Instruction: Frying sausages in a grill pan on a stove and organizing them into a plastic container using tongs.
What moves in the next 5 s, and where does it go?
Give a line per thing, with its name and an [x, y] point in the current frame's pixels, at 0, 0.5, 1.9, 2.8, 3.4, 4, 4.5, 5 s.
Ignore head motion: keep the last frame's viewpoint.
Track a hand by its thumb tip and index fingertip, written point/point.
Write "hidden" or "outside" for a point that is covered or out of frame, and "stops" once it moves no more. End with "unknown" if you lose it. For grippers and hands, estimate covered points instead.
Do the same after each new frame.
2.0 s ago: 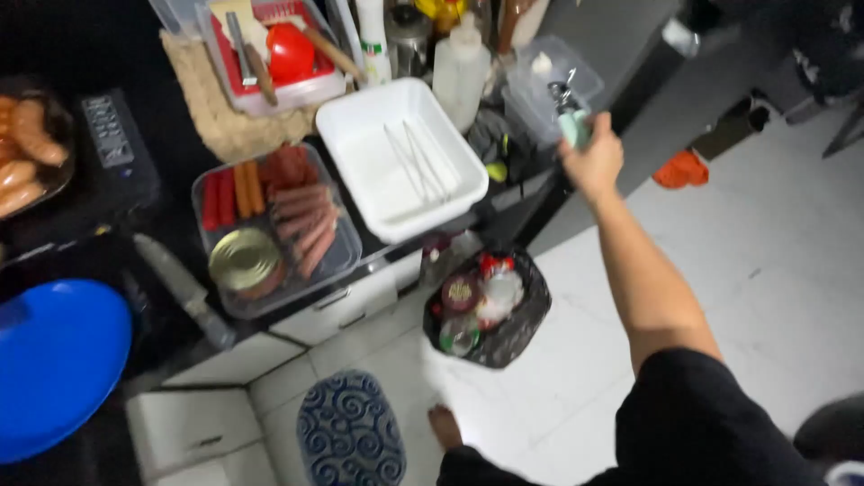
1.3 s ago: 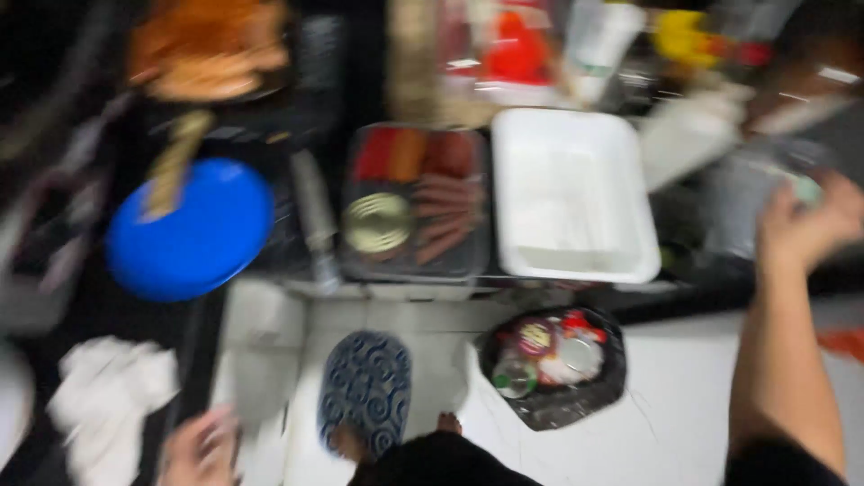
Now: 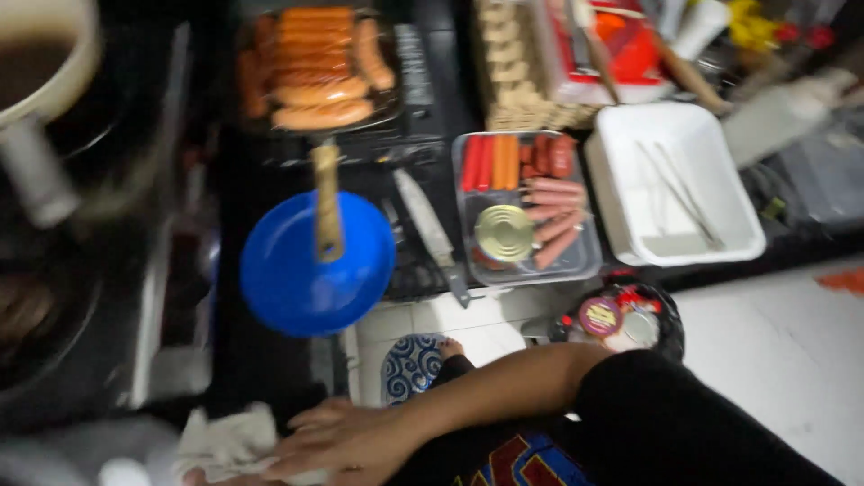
white cloth: [232, 443] [262, 408] [268, 431] [269, 439] [269, 433] [267, 442] [265, 452] [265, 452]
long metal tongs: [679, 196] [681, 190] [360, 52] [391, 63] [389, 83] [753, 239] [686, 196] [400, 94]
browned red sausage: [313, 53] [313, 53] [313, 53] [305, 48] [311, 40] [695, 160] [622, 167] hidden
right hand: [329, 481]/[275, 470] [694, 236]/[713, 213] [414, 44]/[435, 30] [449, 73]/[448, 82] [433, 108]/[441, 97] [791, 297]/[796, 292] [699, 243]/[722, 244] [435, 105]/[439, 99]

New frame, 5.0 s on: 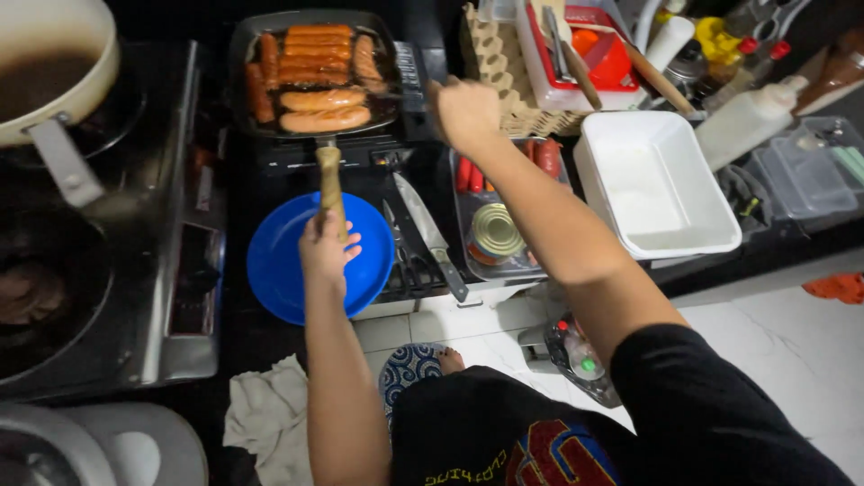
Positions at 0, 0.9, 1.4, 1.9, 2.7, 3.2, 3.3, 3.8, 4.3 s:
long metal tongs: [402, 90] [373, 61] [368, 60] [378, 66] [380, 30] [376, 30] [377, 28] [379, 29] [376, 52]
browned red sausage: [315, 63] [310, 65] [310, 63] [310, 63] [311, 42] [310, 43] [309, 31] [310, 33] [318, 56]
left hand: [329, 213]/[333, 210] [335, 216]/[325, 210] [333, 215]/[321, 211] [323, 233]/[295, 226] [333, 254]/[306, 239] [332, 269]/[302, 252] [330, 272]/[299, 255] stops
right hand: [433, 103]/[437, 98] [412, 61]/[415, 43] [417, 57]/[421, 50] [425, 65]/[418, 56] [421, 35]/[436, 28] [418, 30]/[432, 29] [415, 27]/[415, 32] [427, 37]/[432, 40] [432, 55]/[435, 68]

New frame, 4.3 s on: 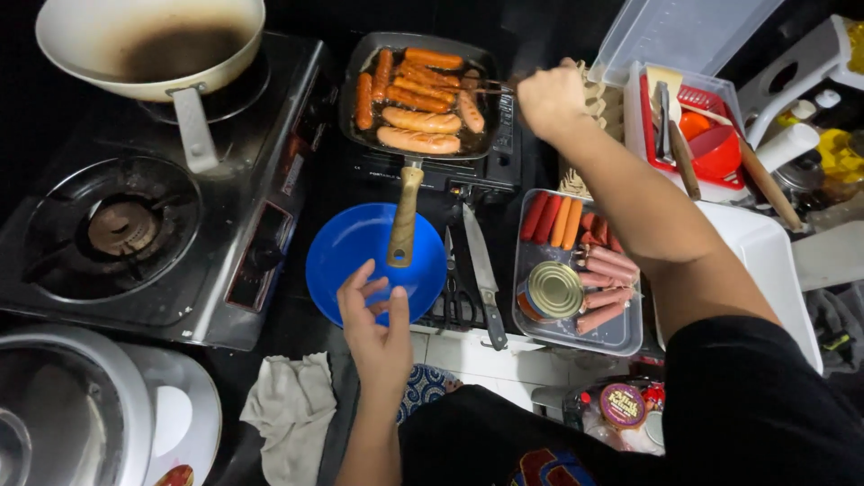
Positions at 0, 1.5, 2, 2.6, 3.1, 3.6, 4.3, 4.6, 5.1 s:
long metal tongs: [483, 85] [484, 86] [496, 76] [558, 132] [802, 352] [720, 292] [546, 161] [485, 92] [474, 92]
browned red sausage: [429, 77] [428, 72] [431, 57] [494, 56] [810, 272] [692, 252] hidden hidden hidden
left hand: [396, 291]/[371, 264] [410, 296]/[387, 265] [414, 304]/[390, 271] [461, 301]/[448, 266] [540, 294]/[538, 272] [685, 375]/[691, 360] [584, 389]/[594, 353] [520, 368]/[523, 331] [504, 356]/[503, 319]
right hand: [537, 100]/[535, 113] [527, 100]/[521, 95] [536, 89]/[530, 85] [566, 156]/[582, 145] [797, 399]/[811, 403] [742, 331]/[749, 321] [600, 205]/[608, 194] [521, 105]/[542, 99] [512, 94]/[534, 91]

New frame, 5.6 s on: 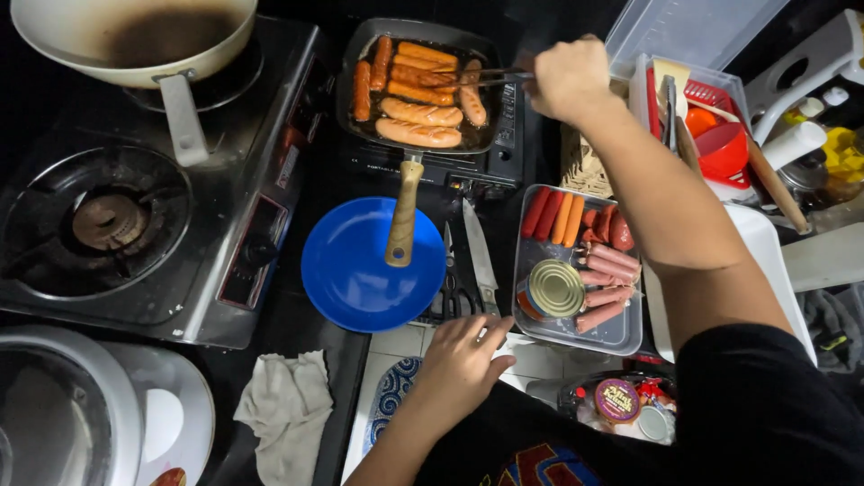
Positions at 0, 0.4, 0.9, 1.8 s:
long metal tongs: [483, 77] [496, 58] [492, 49] [492, 68]
browned red sausage: [423, 78] [432, 44] [426, 35] [433, 61]
left hand: [511, 359]/[510, 319] [512, 360]/[510, 320] [510, 364]/[508, 324] [495, 322]/[491, 286]
right hand: [526, 86]/[555, 90] [539, 74]/[537, 78] [537, 66]/[537, 67] [537, 81]/[531, 87]

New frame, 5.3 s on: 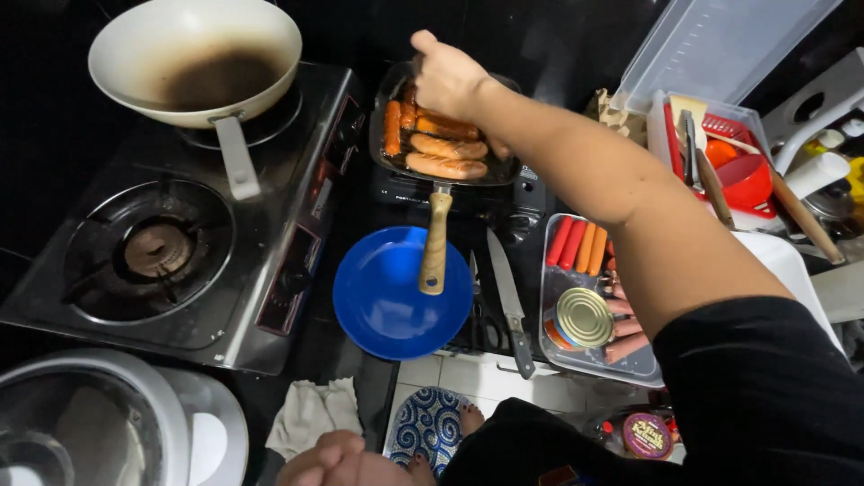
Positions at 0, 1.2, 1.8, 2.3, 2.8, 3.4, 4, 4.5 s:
long metal tongs: hidden [540, 92] [478, 77] [478, 81] [476, 122] [507, 113] [467, 114] [540, 175]
browned red sausage: [409, 107] [478, 56] [456, 82] [447, 91] stops
thick pale scored sausage: [448, 147] [448, 147] [448, 147] [448, 147] [445, 150] [455, 131] [417, 97] [456, 142]
left hand: [415, 462]/[330, 455] [451, 394]/[437, 371] [429, 398]/[408, 376] [429, 385]/[414, 365] [442, 396]/[428, 374] [431, 414]/[417, 390] [451, 416]/[435, 396] [486, 412]/[470, 388]
right hand: [442, 102]/[446, 96] [591, 130]/[587, 119] [499, 66]/[501, 65] [498, 81]/[501, 74] [524, 113]/[534, 120] [561, 117]/[559, 112] [510, 153]/[512, 145] [576, 204]/[570, 205]

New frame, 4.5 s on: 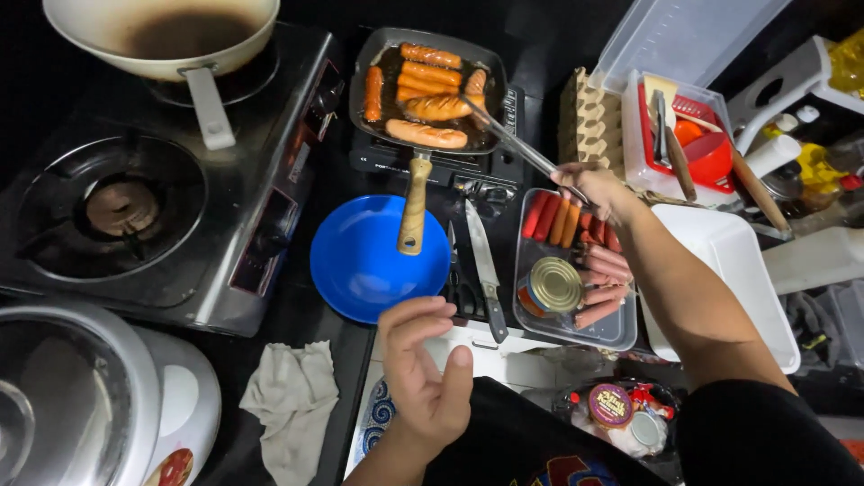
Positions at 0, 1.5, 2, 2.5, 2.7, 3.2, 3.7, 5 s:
long metal tongs: [520, 146] [434, 105] [426, 111] [412, 127] [409, 126] [423, 131] [453, 123] [455, 122]
thick pale scored sausage: [425, 134] [425, 134] [425, 134] [410, 133] [408, 131] [417, 134] [427, 135] [397, 94]
left hand: [463, 347]/[448, 326] [440, 374]/[426, 354] [438, 384]/[426, 360] [442, 408]/[431, 379] [443, 416]/[430, 387] [439, 419]/[426, 390] [430, 396]/[420, 371] [429, 249]/[416, 235]
right hand: [554, 175]/[548, 177] [467, 127]/[473, 116] [458, 136]/[467, 131] [448, 151]/[451, 142] [445, 153]/[446, 152] [454, 159]/[468, 150] [507, 134]/[536, 137] [486, 166]/[489, 154]

